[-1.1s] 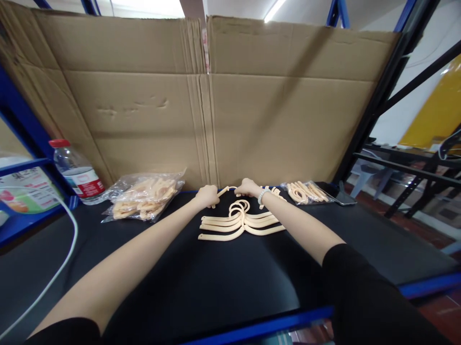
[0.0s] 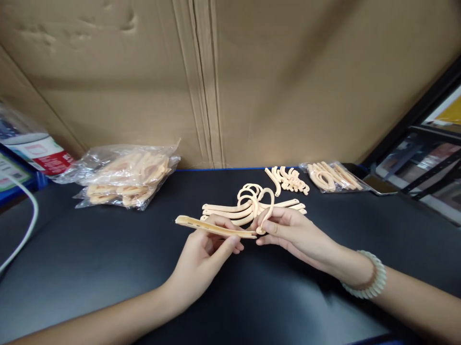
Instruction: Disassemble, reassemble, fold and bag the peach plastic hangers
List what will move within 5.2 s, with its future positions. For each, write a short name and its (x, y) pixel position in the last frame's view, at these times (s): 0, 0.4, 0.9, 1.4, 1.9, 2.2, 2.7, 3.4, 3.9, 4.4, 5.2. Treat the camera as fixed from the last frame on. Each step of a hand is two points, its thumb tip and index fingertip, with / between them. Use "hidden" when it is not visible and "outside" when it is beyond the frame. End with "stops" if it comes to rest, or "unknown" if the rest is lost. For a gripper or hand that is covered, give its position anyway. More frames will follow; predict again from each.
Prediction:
peach plastic hanger: (218, 229) (222, 235) (222, 235) (226, 236) (225, 235) (225, 237) (222, 238) (233, 240) (248, 247) (249, 247) (246, 233)
peach hanger hook: (267, 206) (260, 214) (263, 212) (263, 214) (265, 218) (253, 216) (247, 218) (233, 226) (232, 233) (239, 224) (249, 208)
peach hanger arm: (273, 180) (273, 180) (273, 180) (273, 180) (273, 180) (272, 177) (260, 186) (270, 202) (266, 223) (261, 217) (280, 213)
left hand: (239, 235)/(236, 234) (242, 240)/(241, 238) (241, 242)/(241, 243) (246, 242)/(241, 244) (247, 239)/(247, 236) (247, 240)/(247, 238) (247, 241)/(241, 238) (250, 246)/(244, 243) (254, 251)/(253, 253) (252, 250)/(249, 248) (236, 225)/(227, 224)
right hand: (260, 225)/(260, 226) (255, 228)/(254, 234) (254, 230)/(258, 237) (252, 234)/(255, 239) (279, 189)/(271, 189) (277, 190)/(270, 195) (283, 191)/(275, 191) (257, 226)/(254, 224) (252, 241)/(253, 241) (251, 243)/(253, 237) (273, 222)/(276, 214)

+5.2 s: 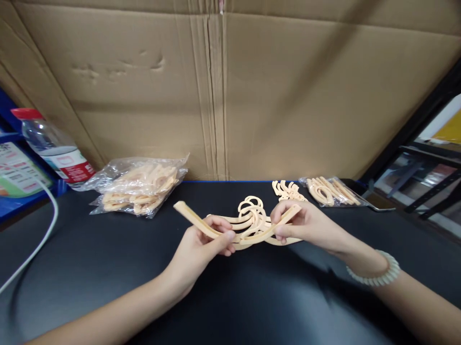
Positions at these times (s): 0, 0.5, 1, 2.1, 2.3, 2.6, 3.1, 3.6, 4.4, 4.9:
peach plastic hanger: (249, 241) (255, 220) (258, 237) (240, 202) (249, 202) stops
peach plastic hanger: (257, 235) (257, 235) (257, 235) (240, 200) (250, 199) stops
peach plastic hanger: (257, 225) (257, 225) (257, 225) (240, 196) (250, 195) stops
peach plastic hanger: (257, 221) (257, 221) (257, 221) (240, 192) (250, 193) stops
peach plastic hanger: (257, 217) (257, 217) (257, 217) (239, 190) (249, 190) stops
peach hanger hook: (251, 218) (249, 192) hidden hidden hidden hidden hidden hidden hidden hidden
peach hanger arm: (279, 223) (289, 220) (287, 244) hidden hidden hidden hidden hidden hidden hidden
left hand: (239, 234)/(231, 233) (216, 230)/(213, 228) (219, 245)/(218, 251) (235, 219)/(232, 199) (245, 220)/(240, 199) (247, 218)/(238, 194) (239, 217)/(238, 198) (222, 229)/(231, 215) (221, 228)/(231, 212) (220, 227)/(232, 210)
right hand: (273, 232)/(276, 225) (293, 224)/(299, 218) (295, 246)/(300, 243) (245, 210)/(249, 193) (256, 211)/(258, 194) (257, 211)/(259, 193) (260, 211)/(261, 190) (301, 193)/(294, 188) (301, 195)/(295, 194) (304, 190)/(295, 189)

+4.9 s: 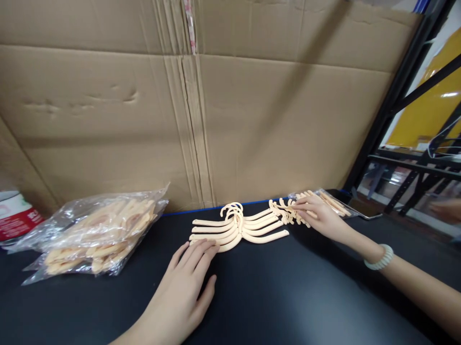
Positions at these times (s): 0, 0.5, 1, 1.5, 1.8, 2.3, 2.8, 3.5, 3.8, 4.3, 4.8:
peach plastic hanger: (241, 235) (241, 235) (241, 235) (241, 235) (242, 237) (244, 248) (240, 233) (238, 237) (238, 236) (239, 237) (237, 232)
peach hanger end clip: (299, 209) (311, 205) (303, 201) (302, 213) (303, 214) (303, 216) (301, 219) (296, 230) (296, 230) (300, 227) (300, 224)
left hand: (211, 273)/(224, 248) (217, 273)/(225, 252) (218, 271)/(226, 254) (216, 268)/(223, 253) (216, 265)/(222, 259) (208, 266)/(210, 267) (208, 263)/(217, 258) (208, 264)/(214, 259) (207, 264)/(213, 260) (206, 264)/(214, 259) (207, 270)/(212, 266)
right hand: (298, 211)/(289, 210) (313, 204)/(310, 202) (303, 216)/(303, 217) (297, 229)/(298, 226) (295, 229)/(296, 228) (294, 232)/(293, 228) (294, 235)/(294, 236) (292, 242)/(297, 243) (289, 242)/(297, 245) (293, 245)/(299, 242) (291, 239)/(287, 233)

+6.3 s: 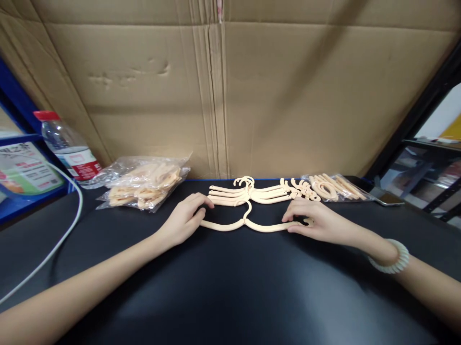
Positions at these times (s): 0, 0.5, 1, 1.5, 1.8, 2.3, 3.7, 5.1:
peach plastic hanger: (249, 198) (249, 198) (249, 198) (249, 198) (249, 198) (250, 199) (250, 187) (250, 192)
peach hanger end clip: hidden hidden hidden hidden (308, 191) (298, 191) (305, 178) (306, 193)
left hand: (203, 210)/(212, 211) (196, 223)/(206, 219) (204, 207)/(209, 198) (207, 207)/(211, 197) (209, 207)/(212, 200) (212, 205)/(214, 202) (210, 201)/(201, 203) (209, 201)/(198, 202)
right hand: (287, 227)/(285, 226) (288, 232)/(290, 234) (303, 194)/(300, 196) (313, 192)/(310, 193) (314, 191)/(305, 191) (305, 194)/(295, 195) (299, 197)/(295, 186) (295, 203)/(300, 207)

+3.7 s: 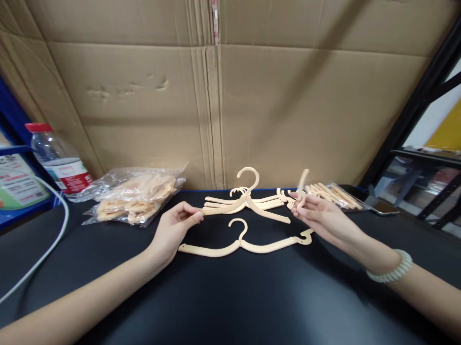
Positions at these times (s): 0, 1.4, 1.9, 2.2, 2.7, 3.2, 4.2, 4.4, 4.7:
peach plastic hanger: (247, 198) (247, 203) (245, 200) (241, 208) (239, 243) (241, 243) (243, 233) stops
peach hanger end clip: (302, 189) (304, 204) (308, 203) (309, 200) (311, 231) (312, 240) (308, 229) stops
left hand: (206, 214)/(196, 216) (205, 214)/(194, 215) (211, 222)/(208, 220) (198, 228)/(192, 235) (191, 253)/(184, 263) (193, 254)/(189, 262) (200, 250)/(202, 244) (207, 249)/(207, 244) (205, 221)/(206, 223)
right hand: (297, 208)/(292, 197) (293, 215)/(299, 219) (294, 211)/(299, 212) (298, 207)/(294, 208) (315, 231)/(312, 230) (312, 243)/(313, 240) (308, 229)/(304, 225) (307, 237)/(304, 230) (302, 218)/(296, 212)

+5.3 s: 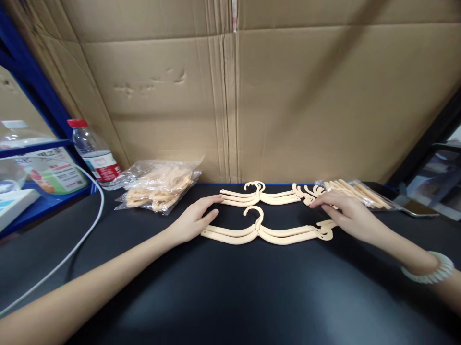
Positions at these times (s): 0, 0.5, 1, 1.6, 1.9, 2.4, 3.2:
peach plastic hanger: (260, 199) (260, 199) (258, 198) (256, 201) (255, 201) (252, 184) (257, 188)
peach hanger end clip: hidden hidden (326, 196) (322, 197) (322, 196) (321, 196) (316, 191)
left hand: (218, 210)/(224, 199) (216, 208)/(224, 197) (221, 205)/(226, 200) (221, 203)/(225, 202) (220, 202)/(222, 204) (217, 198)/(216, 199) (221, 205)/(217, 208)
right hand: (321, 203)/(311, 208) (320, 205)/(310, 210) (326, 193)/(320, 194) (323, 201)/(315, 202) (326, 197)/(318, 200) (326, 197)/(320, 202) (325, 193)/(327, 186)

